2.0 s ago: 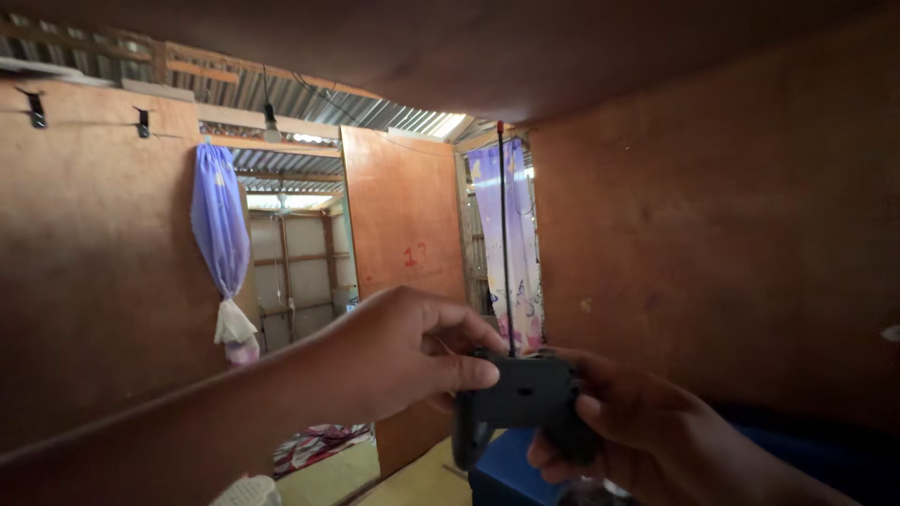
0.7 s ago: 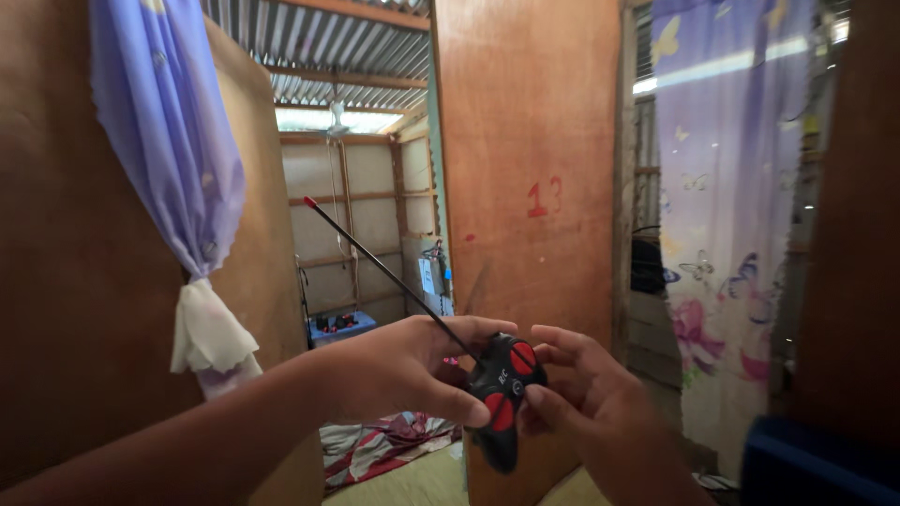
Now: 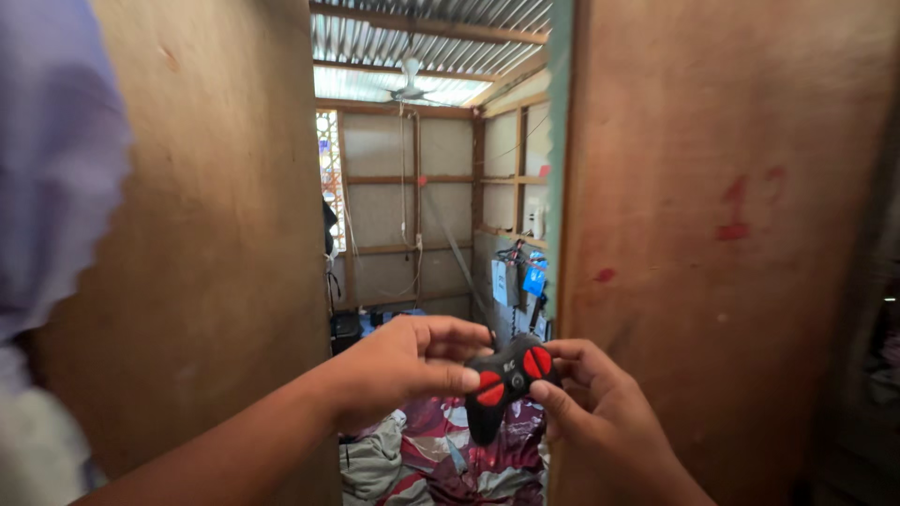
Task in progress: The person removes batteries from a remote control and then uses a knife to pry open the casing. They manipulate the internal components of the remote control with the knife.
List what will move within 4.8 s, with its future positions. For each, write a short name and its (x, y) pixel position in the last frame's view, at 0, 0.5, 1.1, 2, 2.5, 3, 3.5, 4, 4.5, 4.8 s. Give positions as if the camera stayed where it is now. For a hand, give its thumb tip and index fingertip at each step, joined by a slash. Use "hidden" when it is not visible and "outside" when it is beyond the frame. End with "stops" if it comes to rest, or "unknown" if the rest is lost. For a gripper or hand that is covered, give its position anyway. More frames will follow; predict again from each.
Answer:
black RC remote control with red buttons and antenna: (510, 379) (447, 296) (486, 286) (505, 263) (458, 262) (432, 251) (489, 260) (533, 283) (562, 291) (562, 290)
wooden door: (218, 253) (218, 253) (218, 253) (218, 253) (218, 253) (299, 278) (357, 297) (436, 331) (516, 311) (508, 287)
left hand: (471, 383)/(487, 342) (439, 302)/(447, 279) (468, 274)/(483, 266) (503, 257)/(518, 255) (460, 256)/(469, 251) (434, 245)/(438, 240) (486, 254)/(500, 250) (529, 275)/(548, 272) (559, 283)/(578, 279) (558, 282)/(579, 279)
right hand: (538, 389)/(535, 358) (464, 308)/(472, 295) (516, 300)/(523, 290) (475, 275)/(484, 268) (362, 267)/(351, 258) unknown

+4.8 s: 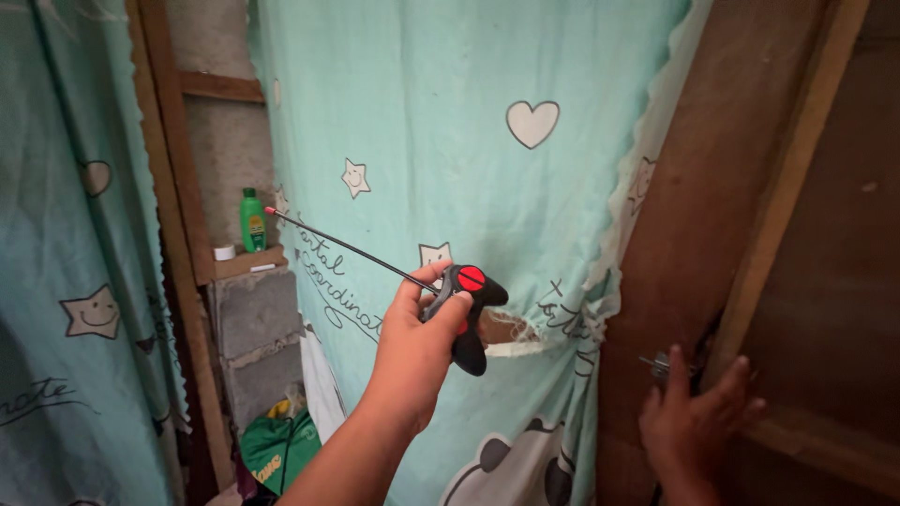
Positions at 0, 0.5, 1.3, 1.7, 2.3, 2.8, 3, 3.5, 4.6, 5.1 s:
black RC remote control with red buttons and antenna: (463, 309) (470, 311) (476, 325) (444, 325) outside hidden hidden hidden hidden hidden
wooden door: (823, 274) (803, 291) (803, 291) (803, 291) hidden hidden hidden hidden hidden hidden
left hand: (465, 297)/(452, 266) (470, 296)/(459, 267) (477, 312)/(468, 281) (443, 317)/(434, 286) outside unknown
right hand: (653, 386)/(682, 348) (674, 381)/(665, 365) (659, 374)/(648, 365) (673, 386)/(662, 366) outside unknown

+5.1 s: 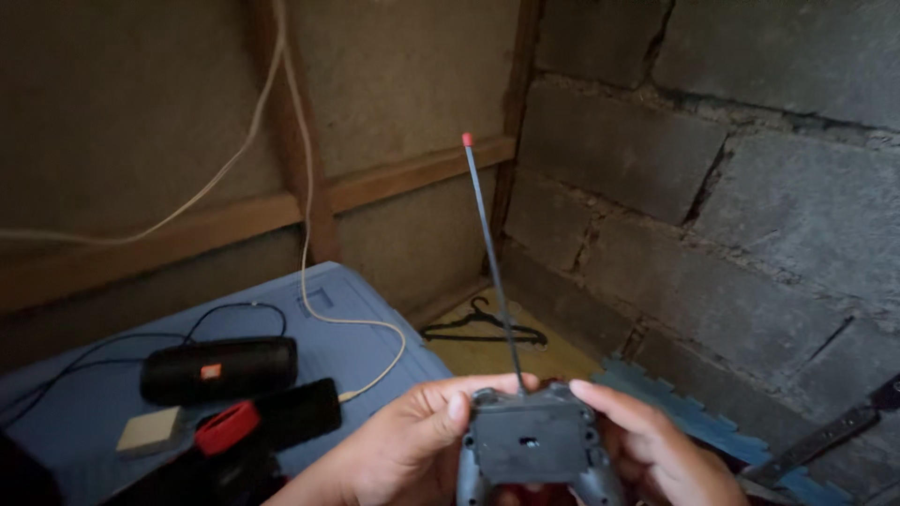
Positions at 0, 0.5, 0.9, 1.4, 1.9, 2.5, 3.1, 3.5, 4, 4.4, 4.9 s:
black RC remote control with red buttons and antenna: (532, 444) outside outside outside outside outside (257, 505) (242, 504) (245, 499) (238, 494) outside
black plastic battery cover: (530, 441) outside hidden outside outside outside outside outside outside outside outside
black Eveready AA battery: hidden hidden hidden hidden hidden hidden (264, 505) (246, 499) (248, 497) (240, 491) (214, 503)
black Eveready AA battery: hidden hidden hidden hidden hidden hidden (247, 503) (228, 497) (230, 495) (222, 490) (197, 502)
left hand: (460, 392)/(528, 387) outside outside outside outside/(251, 481) outside/(250, 479) outside/(250, 467) (191, 500)/(248, 462) (191, 494)/(243, 456) (183, 492)/(235, 454) outside/(217, 463)
right hand: (592, 415)/(547, 415) outside outside outside/(345, 499) outside/(261, 505) outside outside (367, 465)/(370, 451) (355, 481)/(356, 474) (338, 463)/(344, 443) outside

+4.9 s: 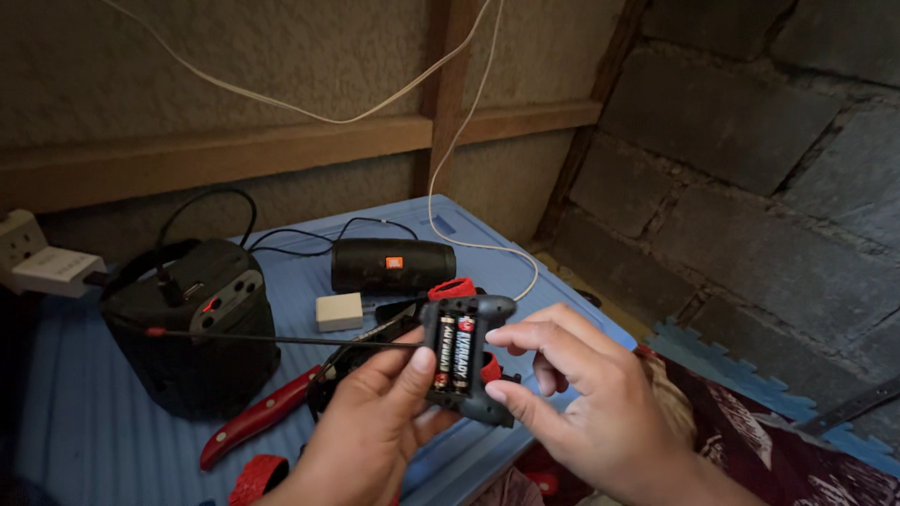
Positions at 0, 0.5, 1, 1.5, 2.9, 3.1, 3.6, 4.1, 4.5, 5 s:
black RC remote control with red buttons and antenna: (461, 356) (468, 357) (467, 359) (473, 361) (469, 354) (466, 354) (474, 359) (468, 355) (477, 365) (480, 364)
black Eveready AA battery: (463, 353) (477, 356) (476, 359) (486, 365) hidden hidden hidden hidden hidden hidden
black Eveready AA battery: (446, 351) (459, 354) (459, 358) (462, 362) (464, 356) (461, 356) (468, 360) (466, 364) (527, 370) hidden
left hand: (421, 349)/(447, 326) (441, 370)/(447, 325) (442, 367)/(442, 330) (446, 375)/(451, 332) (454, 368)/(447, 335) (448, 364)/(445, 336) (452, 370)/(452, 334) (442, 360)/(452, 334) (442, 363)/(463, 336) (438, 360)/(469, 335)
right hand: (494, 390)/(495, 339) (477, 400)/(484, 325) (475, 404)/(491, 338) (480, 405)/(502, 345) (472, 401)/(473, 334) (471, 400)/(470, 339) (475, 406)/(478, 338) (481, 410)/(461, 366) (530, 368)/(527, 343) (521, 342)/(522, 340)

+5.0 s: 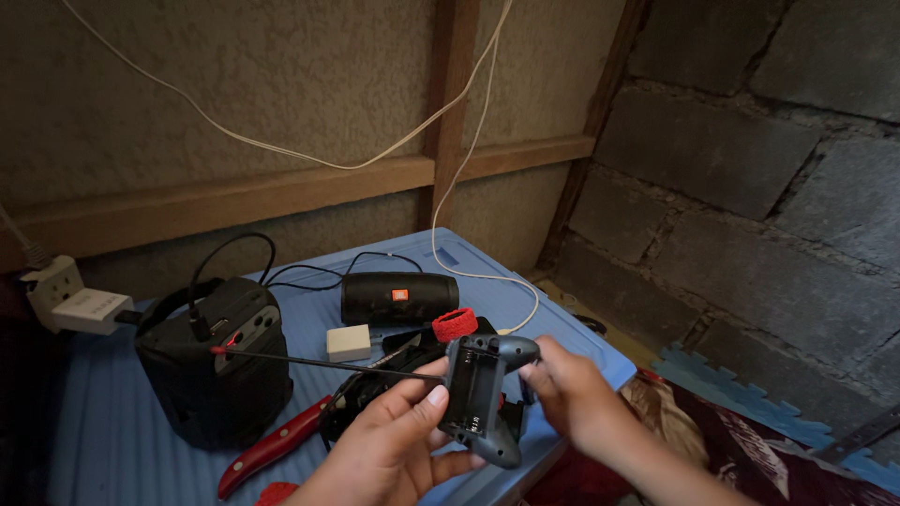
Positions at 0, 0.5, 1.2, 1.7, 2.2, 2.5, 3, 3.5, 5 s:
black RC remote control with red buttons and antenna: (481, 392) (487, 413) (450, 407) (487, 452) (523, 445) (515, 452) (476, 436) (472, 421) (495, 485)
left hand: (440, 388)/(471, 364) (435, 383)/(483, 384) (417, 371)/(444, 390) (452, 403)/(475, 405) outside/(509, 467) outside/(485, 465) (486, 492)/(481, 440) (455, 446)/(477, 408) (481, 491)/(480, 442)
right hand: (521, 370)/(523, 368) (504, 387)/(508, 365) (551, 379)/(550, 391) (528, 450)/(491, 414) (574, 461)/(537, 404) (559, 471)/(527, 403) (537, 464)/(531, 398) (516, 460)/(523, 417) outside/(504, 432)

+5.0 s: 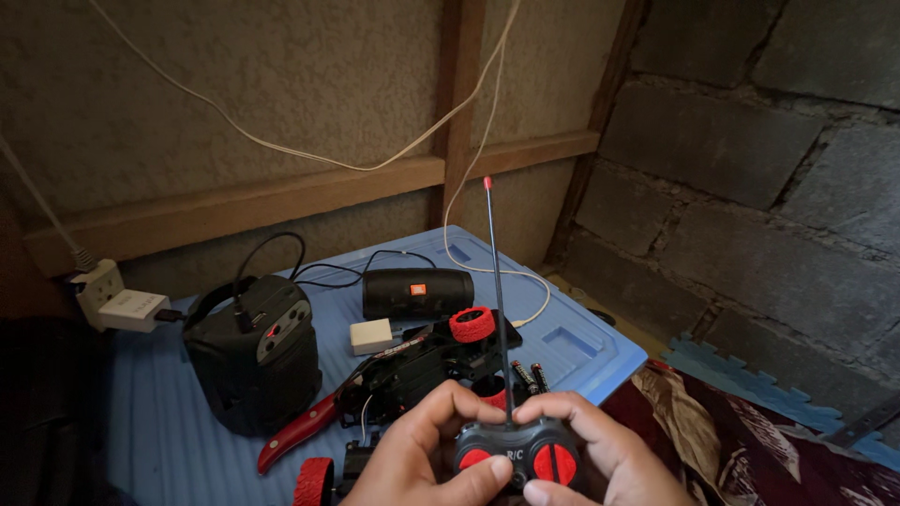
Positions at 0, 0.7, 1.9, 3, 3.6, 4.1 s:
black RC remote control with red buttons and antenna: (516, 461) (529, 426) (473, 372) (479, 403) stops
left hand: (505, 465)/(501, 421) (489, 429)/(492, 385) (444, 395)/(445, 343) (447, 413)/(469, 369) (444, 407)/(462, 365) (445, 411)/(461, 359)
right hand: (529, 484)/(522, 414) (543, 464)/(532, 392) (525, 414)/(512, 350) (522, 457)/(511, 367) (517, 448)/(505, 363) (513, 452)/(503, 359)

